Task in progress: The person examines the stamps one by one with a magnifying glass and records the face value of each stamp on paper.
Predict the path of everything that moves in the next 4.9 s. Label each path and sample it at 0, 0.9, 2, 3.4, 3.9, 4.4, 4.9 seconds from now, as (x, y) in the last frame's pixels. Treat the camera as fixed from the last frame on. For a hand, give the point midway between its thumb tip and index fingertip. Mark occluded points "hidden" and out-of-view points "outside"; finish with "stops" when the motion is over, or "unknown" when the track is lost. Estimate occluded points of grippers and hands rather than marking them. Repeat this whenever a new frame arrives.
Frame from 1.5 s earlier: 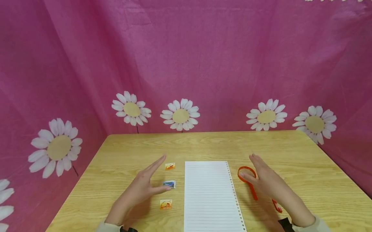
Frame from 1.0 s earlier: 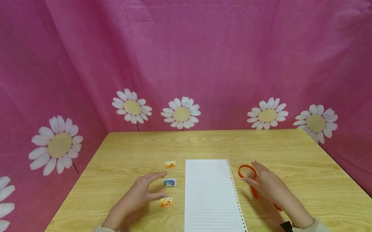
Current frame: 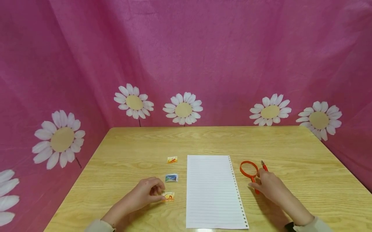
red magnifying glass: (252, 176) (252, 176) (257, 172) (254, 175) (250, 178) (245, 180) (238, 182)
right hand: (253, 180) (253, 181) (260, 176) (261, 179) (256, 179) (253, 182) (246, 183)

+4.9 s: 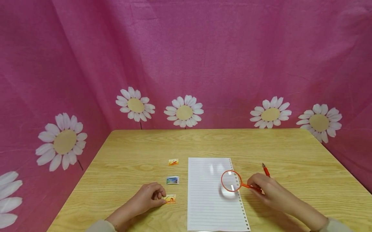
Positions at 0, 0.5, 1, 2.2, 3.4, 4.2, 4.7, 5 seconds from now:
red magnifying glass: (239, 184) (235, 186) (227, 186) (212, 191) (191, 198) (188, 198) stops
right hand: (248, 185) (242, 185) (235, 186) (220, 189) (201, 195) (198, 195) stops

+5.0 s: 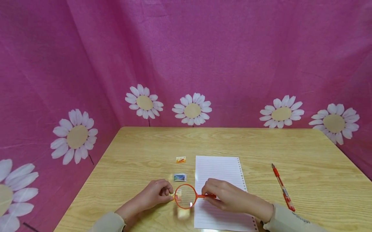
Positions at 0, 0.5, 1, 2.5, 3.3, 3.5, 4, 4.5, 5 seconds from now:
red magnifying glass: (195, 196) (196, 196) (199, 196) (213, 192) (222, 193) (225, 191) (229, 190) (235, 189) (241, 189)
right hand: (206, 194) (206, 194) (208, 193) (221, 191) (230, 192) (232, 191) (238, 189) (243, 189) (248, 189)

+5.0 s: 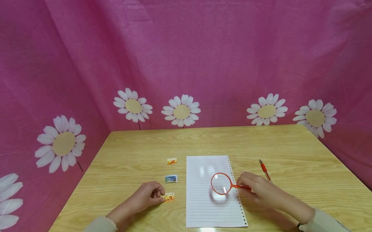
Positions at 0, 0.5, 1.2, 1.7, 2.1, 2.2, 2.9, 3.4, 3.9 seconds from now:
red magnifying glass: (230, 186) (236, 184) (242, 183) (248, 183) (250, 182) (251, 182) (252, 178) stops
right hand: (237, 186) (244, 185) (248, 184) (256, 185) (257, 184) (258, 184) (258, 181) stops

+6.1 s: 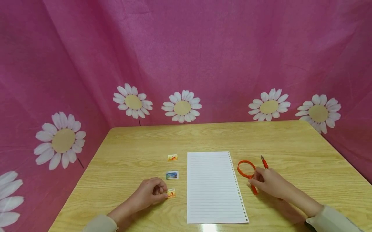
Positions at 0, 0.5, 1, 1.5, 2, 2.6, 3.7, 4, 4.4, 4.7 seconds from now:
red pen: (271, 178) (271, 178) (271, 178) (271, 178) (273, 177) (276, 176) (271, 172) (276, 155) (282, 151) (285, 165)
left hand: (171, 191) (180, 195) (188, 204) (190, 209) stops
right hand: (251, 179) (253, 170) (257, 163) (261, 163) (263, 161) (262, 156) (268, 159) (262, 154) (261, 153) (260, 160)

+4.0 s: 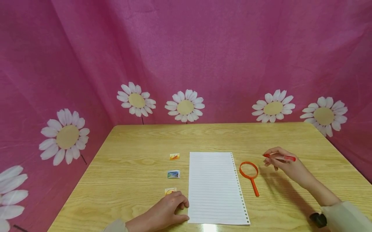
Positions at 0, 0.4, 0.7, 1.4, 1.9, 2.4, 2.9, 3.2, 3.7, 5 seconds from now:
red pen: (280, 157) (285, 153) (288, 167) (278, 168) (266, 166) (249, 166) (234, 165) (226, 165) (216, 169) (213, 170)
right hand: (266, 155) (264, 154) (263, 161) (257, 162) (245, 162) (231, 164) (219, 164) (212, 166) (204, 172) (200, 174)

